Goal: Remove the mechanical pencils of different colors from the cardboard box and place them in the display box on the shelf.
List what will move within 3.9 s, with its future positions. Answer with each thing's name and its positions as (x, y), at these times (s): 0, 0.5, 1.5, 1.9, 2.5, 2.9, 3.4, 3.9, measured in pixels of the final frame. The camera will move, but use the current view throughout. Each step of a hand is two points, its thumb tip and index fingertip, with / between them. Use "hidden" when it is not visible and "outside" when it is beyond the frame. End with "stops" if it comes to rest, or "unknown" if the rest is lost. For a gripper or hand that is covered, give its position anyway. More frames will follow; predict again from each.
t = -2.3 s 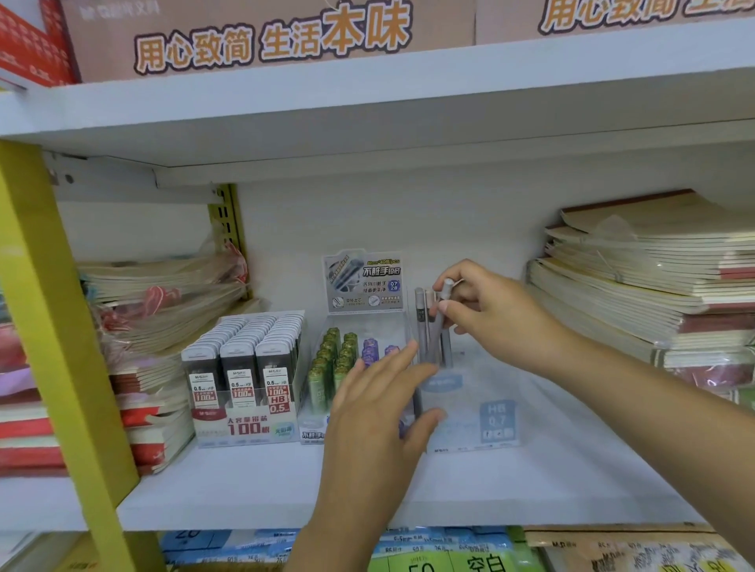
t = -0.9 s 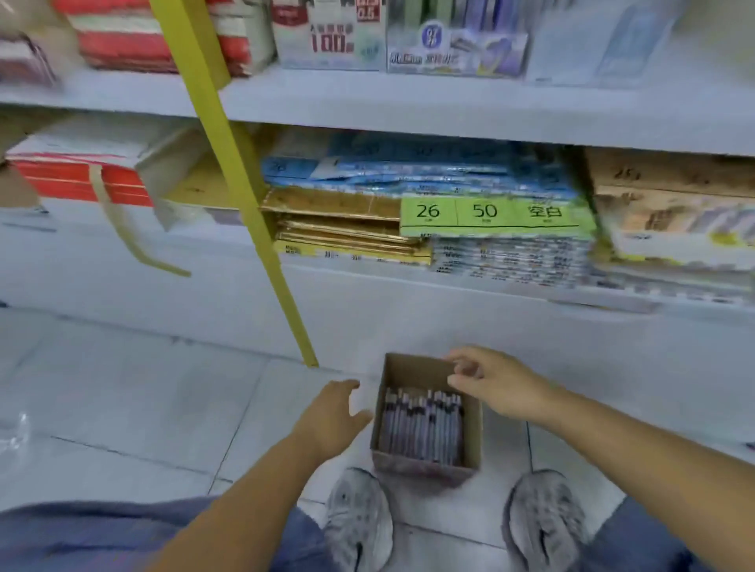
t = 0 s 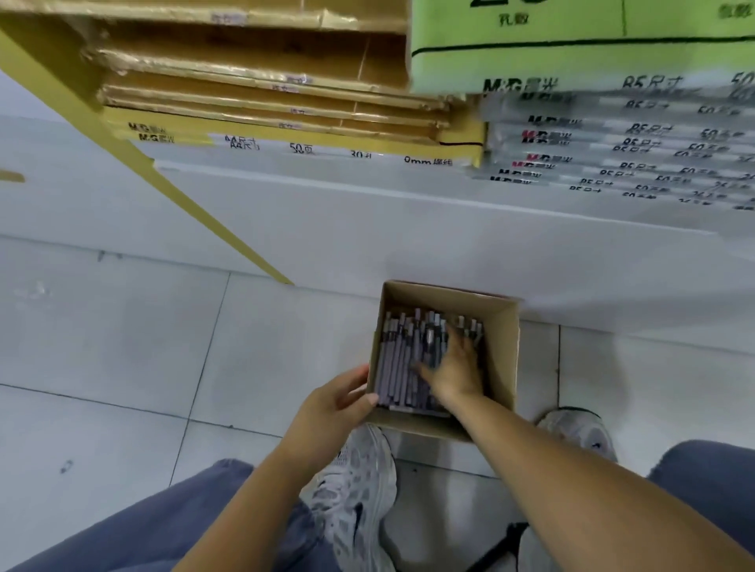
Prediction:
bunch of mostly blue mechanical pencils: hidden (433, 359) (455, 360) hidden hidden hidden hidden hidden
purple mechanical pencil: hidden hidden (464, 363) outside hidden hidden hidden hidden
left hand: (370, 394)/(382, 363) (371, 394)/(379, 362) (405, 371)/(385, 320) unknown
right hand: (410, 358)/(449, 319) (404, 357)/(427, 332) (430, 334)/(422, 346) unknown

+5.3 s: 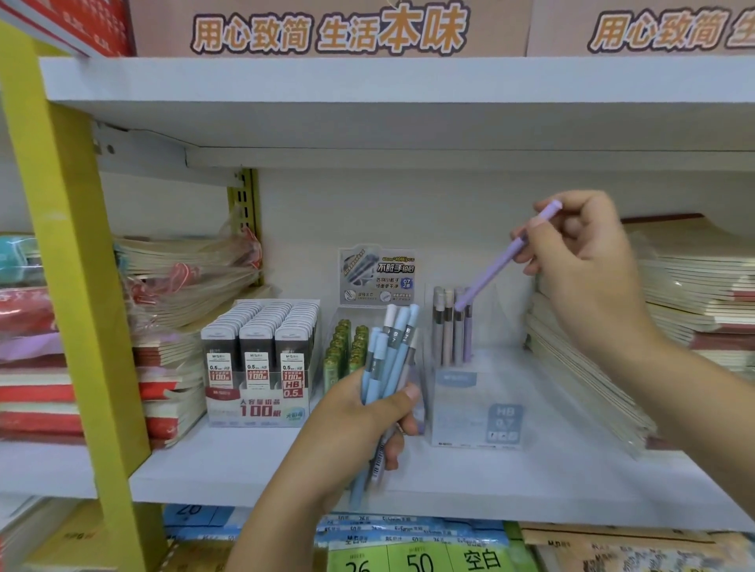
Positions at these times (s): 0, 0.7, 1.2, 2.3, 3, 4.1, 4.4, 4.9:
bunch of mostly blue mechanical pencils: (383, 389) (386, 382) (402, 387) (377, 384) (375, 384) (376, 380) (379, 380) (400, 385)
purple mechanical pencil: (507, 255) (476, 326) hidden (472, 336) stops
grey mechanical pencil: (396, 401) (404, 383) (423, 388) (456, 322) (443, 337) stops
pale pink mechanical pencil: hidden hidden hidden (397, 377) (398, 374) (459, 324) (454, 329) (450, 332)
blue mechanical pencil: hidden hidden hidden hidden hidden hidden (391, 362) (418, 362)
left hand: (411, 385)/(409, 389) (414, 361)/(417, 381) (436, 372)/(449, 374) (403, 368)/(412, 365) (405, 367)/(412, 363) (407, 360)/(415, 377) (408, 363)/(420, 365) (431, 369)/(449, 363)
right hand: (531, 217)/(537, 209) (472, 301)/(476, 287) (431, 334)/(426, 316) (456, 299)/(464, 281) (441, 312)/(434, 301) (455, 295)/(455, 294) (449, 302)/(458, 292) (448, 304)/(438, 286)

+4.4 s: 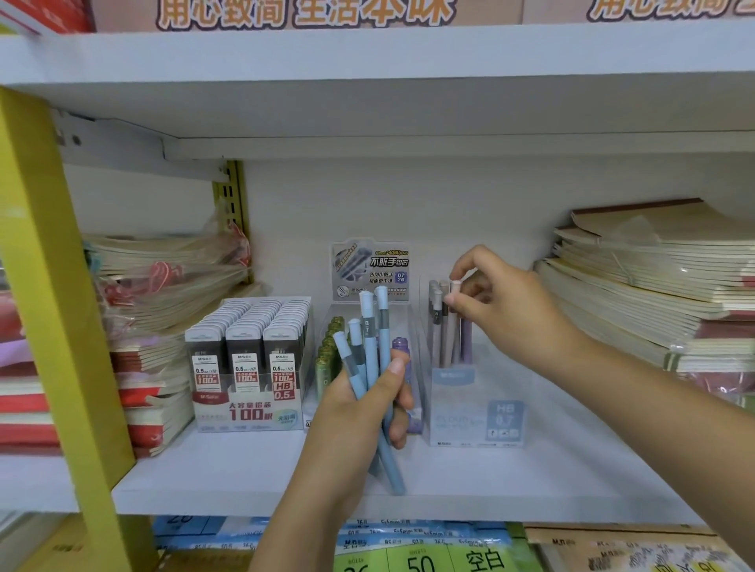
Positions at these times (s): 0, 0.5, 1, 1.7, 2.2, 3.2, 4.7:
bunch of mostly blue mechanical pencils: (373, 380) (395, 384) (389, 390) (384, 389) (382, 389) (401, 377) (387, 373)
blue mechanical pencil: (385, 360) (413, 360) (505, 271) (481, 315) (479, 324) stops
blue mechanical pencil: hidden hidden hidden (391, 366) (391, 365) (413, 346) (399, 356)
left hand: (403, 361)/(416, 362) (426, 366)/(446, 359) (417, 363)/(433, 362) (407, 355)/(417, 373) (408, 361)/(418, 370) (435, 344)/(458, 341) (412, 353)/(433, 340)
right hand: (445, 296)/(454, 285) (444, 297)/(432, 279) (524, 233)/(540, 208) (477, 292)/(479, 269) (474, 288)/(473, 272) (473, 268)/(481, 238) (474, 307)/(461, 281)

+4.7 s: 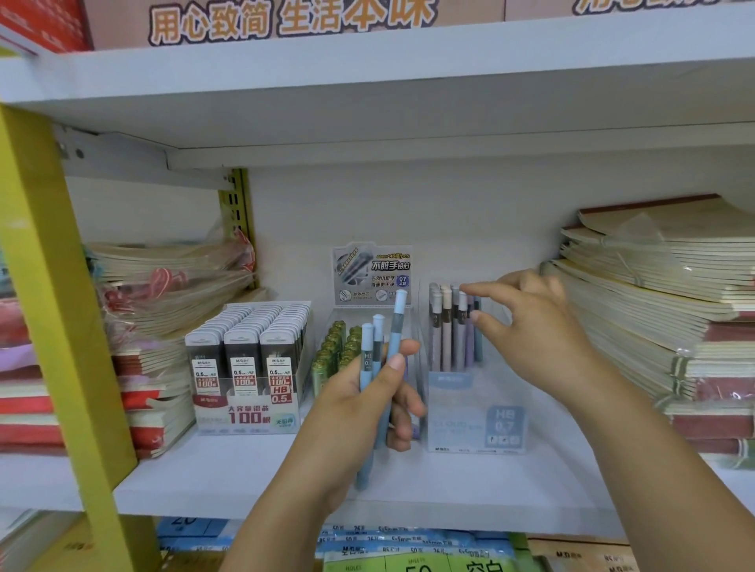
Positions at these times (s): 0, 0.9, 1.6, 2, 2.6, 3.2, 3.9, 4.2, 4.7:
bunch of mostly blue mechanical pencils: (379, 377) (395, 369) (382, 375) (388, 363) (416, 376) hidden hidden hidden hidden
blue mechanical pencil: (392, 360) (518, 287) (488, 325) (483, 327) stops
blue mechanical pencil: hidden (406, 363) (390, 363) (396, 357) (431, 352) (512, 313) (495, 329) (497, 330) (486, 331)
blue mechanical pencil: hidden (388, 381) (375, 387) (378, 387) (406, 401) (401, 399) (391, 378) (406, 355) (420, 347)
left hand: (403, 357)/(427, 344) (427, 354)/(419, 356) (396, 351)/(418, 351) (398, 351)/(425, 348) (435, 349)/(461, 354) (420, 362)/(426, 379) (404, 360)/(420, 369) (406, 358)/(439, 350) (417, 353)/(434, 353)
right hand: (473, 310)/(460, 284) (524, 257)/(530, 218) (488, 303)/(489, 282) (490, 307)/(481, 279) (436, 314)/(423, 289) (510, 282)/(503, 253) (496, 300)/(492, 282) (498, 297)/(497, 284) (500, 280)/(481, 259)

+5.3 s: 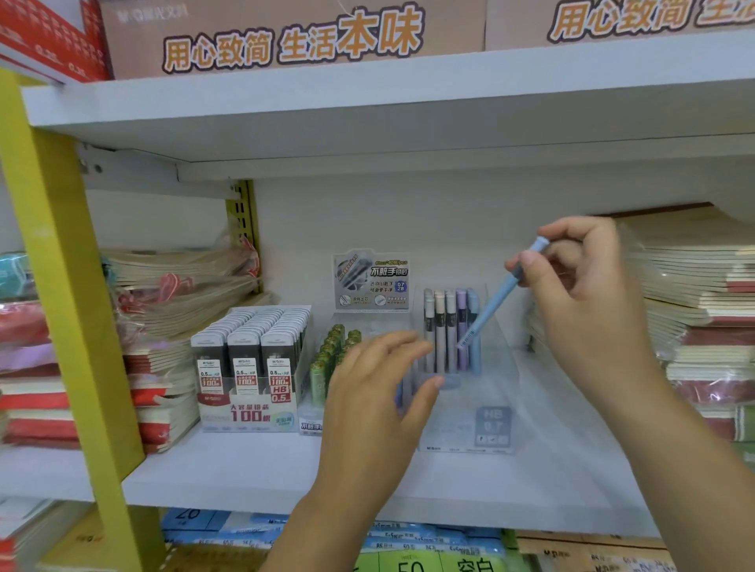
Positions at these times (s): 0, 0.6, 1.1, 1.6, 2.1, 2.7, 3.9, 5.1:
blue mechanical pencil: (501, 292) (485, 332) (477, 341) (469, 352) hidden hidden hidden hidden
bunch of mostly purple mechanical pencils: hidden hidden hidden hidden hidden outside outside (426, 442)
left hand: (439, 374)/(432, 341) (451, 402)/(443, 353) (450, 401)/(444, 355) (377, 541)/(388, 489) outside outside outside (450, 470)/(457, 473)
right hand: (526, 249)/(544, 236) (478, 301)/(487, 287) (479, 324)/(476, 301) (476, 400)/(462, 375) outside outside outside (465, 390)/(454, 383)

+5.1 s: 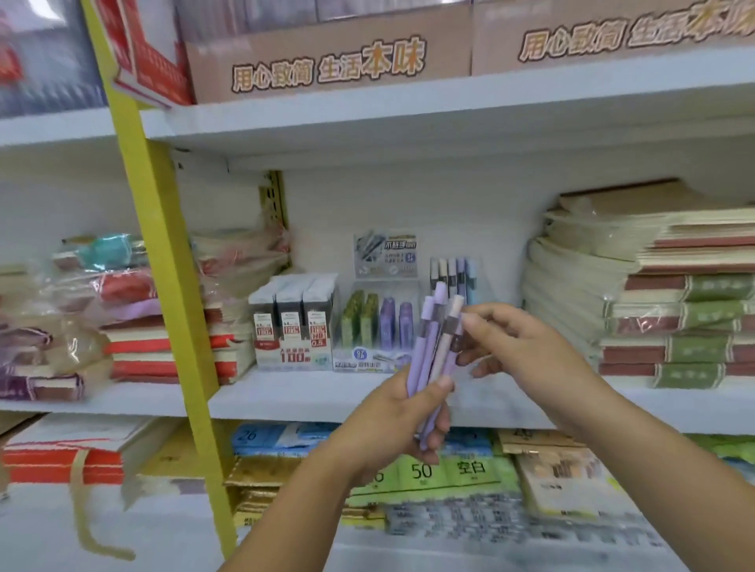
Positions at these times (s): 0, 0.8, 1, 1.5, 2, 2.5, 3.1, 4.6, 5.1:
bunch of mostly purple mechanical pencils: (431, 360) (388, 307) (393, 306) (393, 308) (398, 301) (375, 301) (381, 309) stops
pale grey-blue mechanical pencil: hidden hidden hidden hidden (407, 289) (450, 254) (458, 285) (445, 289) (445, 289)
pale pink mechanical pencil: (445, 348) (395, 303) (401, 301) (402, 303) (414, 299) (389, 301) (396, 307) (466, 274) (451, 290)
left hand: (448, 375)/(453, 381) (406, 312)/(416, 318) (410, 314)/(421, 315) (411, 317)/(422, 309) (422, 309)/(436, 310) (397, 310)/(414, 304) (396, 314)/(415, 313) (400, 311)/(410, 318) (396, 315)/(412, 320)
right hand: (458, 321)/(451, 318) (468, 279)/(470, 270) (469, 275)/(471, 259) (466, 270)/(455, 260) (415, 272)/(415, 247) (472, 232)/(475, 207) (459, 270)/(466, 254) (474, 251)/(481, 232) (451, 275)/(458, 259)

